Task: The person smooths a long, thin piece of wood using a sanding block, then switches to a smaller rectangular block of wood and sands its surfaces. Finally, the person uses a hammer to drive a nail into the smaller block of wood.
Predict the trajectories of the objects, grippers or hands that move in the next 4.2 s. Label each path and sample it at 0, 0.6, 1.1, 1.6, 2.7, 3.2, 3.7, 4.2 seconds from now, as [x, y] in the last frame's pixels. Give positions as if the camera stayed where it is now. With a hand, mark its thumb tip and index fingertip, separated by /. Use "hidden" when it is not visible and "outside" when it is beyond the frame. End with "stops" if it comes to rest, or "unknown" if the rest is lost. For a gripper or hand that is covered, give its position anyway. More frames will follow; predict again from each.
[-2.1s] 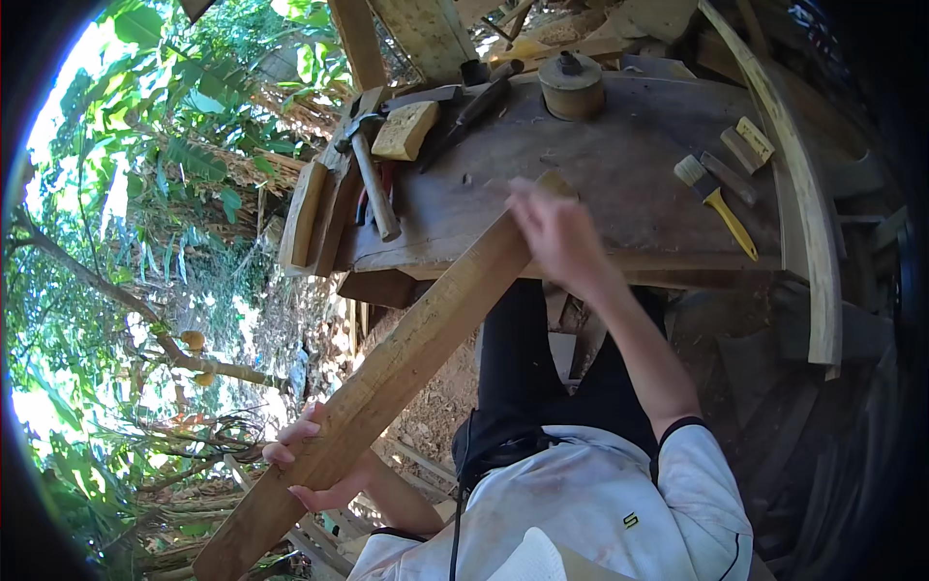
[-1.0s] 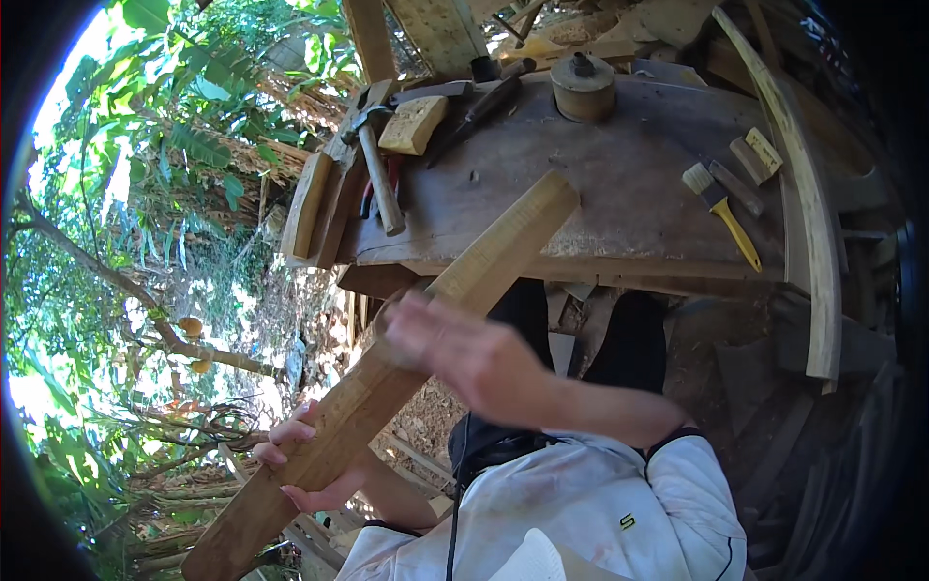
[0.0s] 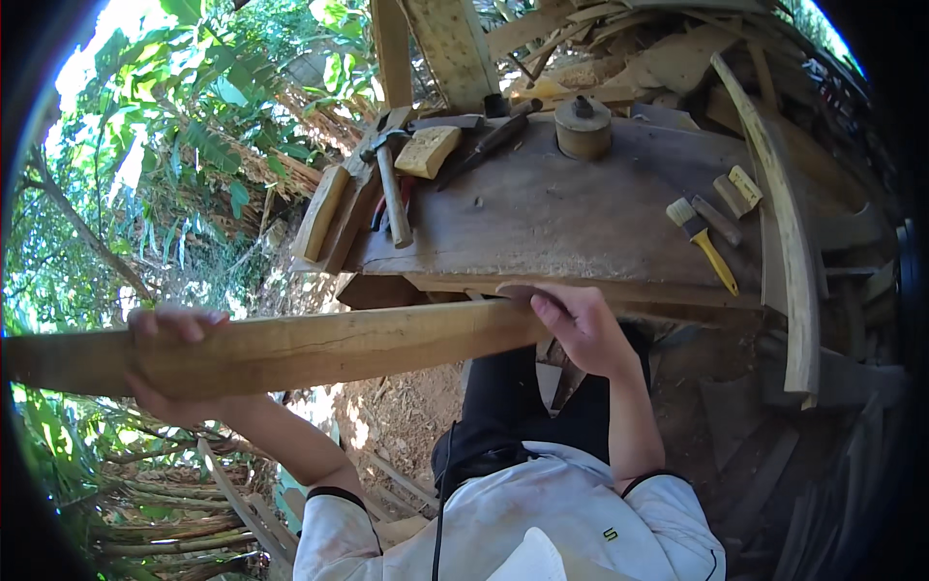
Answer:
long thin wooden slat: [327, 350] [489, 160] [635, 205] [608, 223] [526, 285] [485, 315] [488, 311] [487, 302]
round sanding disc: [523, 292] [541, 375] [582, 265] [533, 286] [533, 367] [498, 262] [511, 284] [526, 249]
left hand: [128, 376]/[146, 317] [382, 113]/[420, 86] [512, 380]/[502, 308] [523, 431]/[444, 367] [410, 480]/[376, 405] [349, 523]/[337, 436] [342, 530]/[322, 438] [339, 531]/[296, 432]
right hand: [535, 303]/[520, 289] [556, 360]/[550, 347] [608, 259]/[596, 256] [565, 287]/[550, 283] [558, 366]/[547, 347] [498, 303]/[475, 273] [506, 330]/[489, 298] [526, 277]/[509, 250]

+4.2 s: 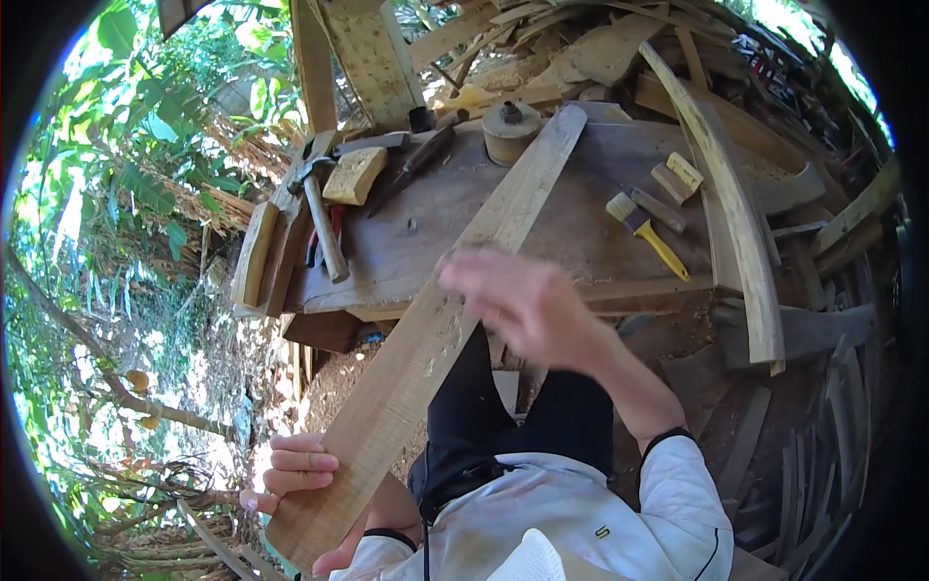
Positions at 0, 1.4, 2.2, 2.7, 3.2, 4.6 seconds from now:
long thin wooden slat: [433, 331] [417, 325] [387, 347] [394, 336] [371, 341] [365, 343]
round sanding disc: [464, 272] [502, 212] [450, 273] [490, 207] [449, 252] [505, 200]
left hand: outside/[270, 498] outside/[247, 470] [265, 572]/[196, 467] [278, 519]/[241, 429] [212, 522]/[199, 459] [197, 527]/[180, 488]
right hand: [469, 300]/[448, 275] [500, 229]/[487, 213] [445, 307]/[428, 285] [485, 233]/[476, 209] [456, 265]/[443, 250] [503, 215]/[498, 204]

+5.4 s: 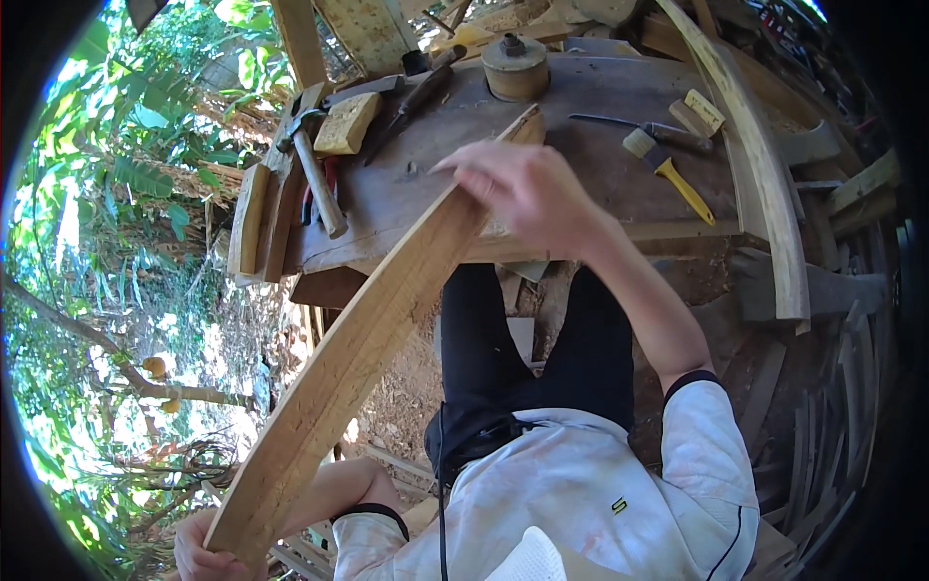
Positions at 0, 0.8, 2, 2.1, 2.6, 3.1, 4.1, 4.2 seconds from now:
long thin wooden slat: [363, 334] [364, 338] [375, 423] [367, 425] [433, 115] [609, 90] [539, 195] [540, 197]
round sanding disc: [457, 161] [490, 135] [541, 292] [548, 293] [578, 241] [635, 202] [577, 229] [577, 230]
left hand: outside outside [158, 536]/[147, 522] [149, 522]/[131, 500] [396, 341]/[345, 300] [528, 377]/[540, 297] [478, 379]/[472, 356] [480, 380]/[472, 356]
right hand: [462, 176]/[459, 176] [491, 134]/[490, 133] [542, 346]/[516, 315] [544, 342]/[521, 312] [527, 253]/[529, 228] [597, 177]/[600, 162] [547, 209]/[536, 222] [549, 212]/[538, 225]

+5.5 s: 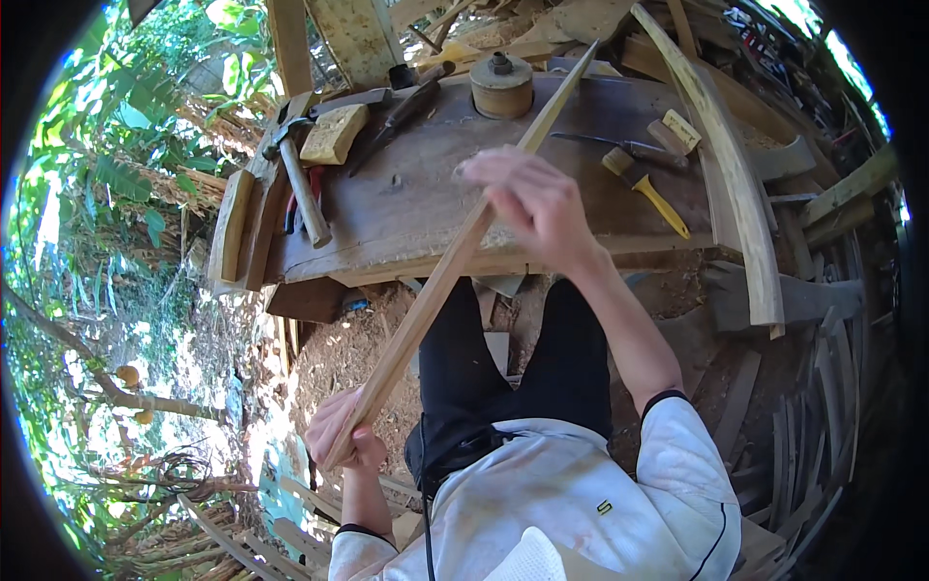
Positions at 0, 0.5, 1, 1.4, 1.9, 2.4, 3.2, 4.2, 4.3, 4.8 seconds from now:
long thin wooden slat: [457, 254] [435, 270] [423, 281] [428, 265] [402, 272] [369, 270] [368, 276] [378, 285] [366, 292] [342, 293]
round sanding disc: [479, 171] [435, 224] [415, 257] [473, 156] [452, 164] [469, 126] [532, 93] [536, 96] [466, 141] [366, 236]
left hand: [364, 441]/[346, 403] [329, 447]/[318, 422] [326, 451]/[314, 425] [316, 465]/[303, 435] [260, 496]/[251, 460] [192, 520]/[184, 483] [176, 525]/[170, 485] [190, 532]/[177, 495] [191, 536]/[179, 503] [179, 514]/[168, 497]
right hand: [468, 225]/[459, 195] [451, 237]/[436, 213] [437, 258]/[426, 234] [463, 209]/[452, 186] [474, 166]/[461, 157] [491, 132]/[478, 120] [535, 102]/[530, 96] [518, 107]/[514, 110] [489, 145]/[477, 135] [374, 273]/[354, 239]

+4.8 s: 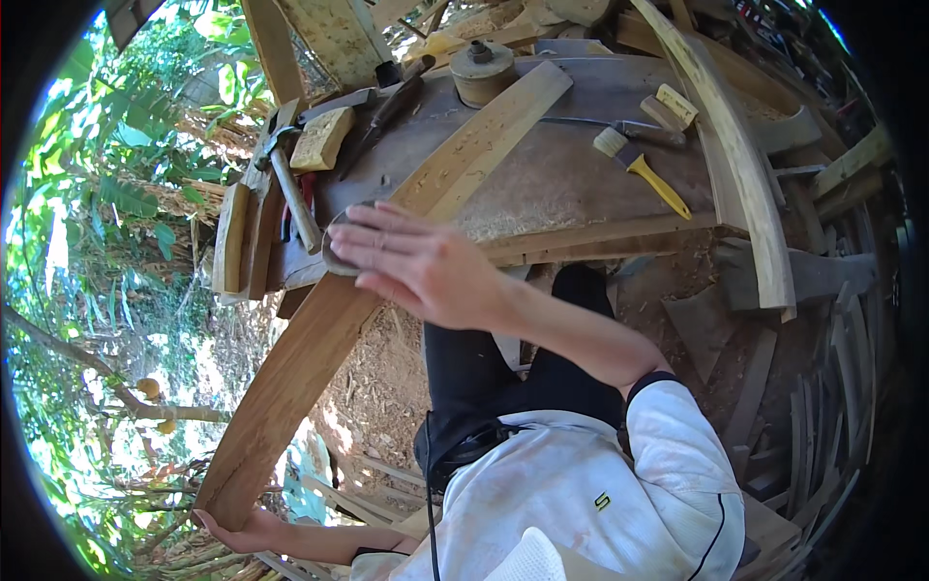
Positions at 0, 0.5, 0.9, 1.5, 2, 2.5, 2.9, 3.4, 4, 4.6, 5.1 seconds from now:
long thin wooden slat: [345, 293] [366, 289] [362, 260] [344, 252] [338, 272] [357, 272] [367, 269] [383, 267] [396, 268] [409, 270] [404, 272]
round sanding disc: [353, 241] [421, 213] [484, 148] [470, 149] [423, 182] [439, 151] [437, 152] [476, 124] [499, 116] [452, 171] [504, 111]
left hand: [197, 519]/[186, 503] [234, 576]/[198, 502] [208, 558]/[182, 484] [177, 522]/[179, 464] [184, 506]/[190, 471] [214, 464]/[233, 438] [258, 434]/[229, 440] [257, 431]/[233, 434] [265, 426]/[232, 442] [239, 457]/[243, 430] [240, 462]/[241, 440]
right hand: [364, 278]/[341, 245] [441, 227]/[427, 205] [473, 164]/[464, 160] [460, 168]/[450, 157] [439, 177]/[429, 168] [432, 161]/[437, 156] [440, 150]/[454, 152] [455, 143]/[462, 142] [491, 128]/[493, 119] [465, 170]/[465, 151] [495, 132]/[500, 120]

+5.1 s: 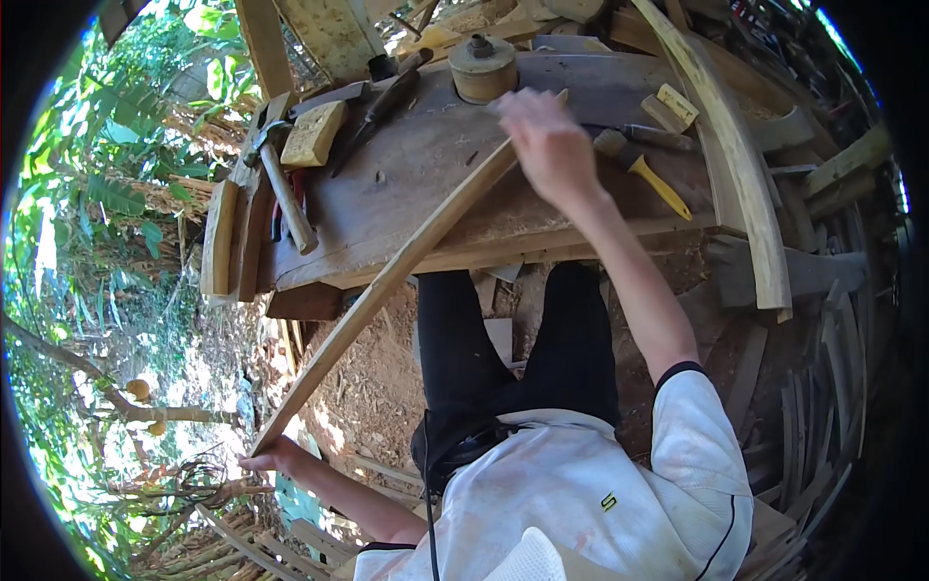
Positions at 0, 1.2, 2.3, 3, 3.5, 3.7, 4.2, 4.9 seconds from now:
long thin wooden slat: [399, 267] [397, 257] [274, 279] [165, 258] [169, 237] [230, 224] [367, 192] [746, 148]
round sanding disc: [511, 106] [304, 366] [599, 145] [590, 149] [589, 169] stops
left hand: [234, 462]/[234, 439] [236, 457]/[236, 419] [193, 564]/[199, 541] [109, 479]/[121, 465] [131, 556]/[120, 514] outside/[154, 551] outside/[277, 551] [544, 392]/[519, 280]
right hand: [500, 127]/[505, 115] [312, 388]/[291, 370] [607, 153]/[599, 155] [592, 155]/[587, 151] [524, 216]/[527, 193] [437, 331]/[412, 311] [342, 383]/[290, 300] [744, 201]/[730, 172]

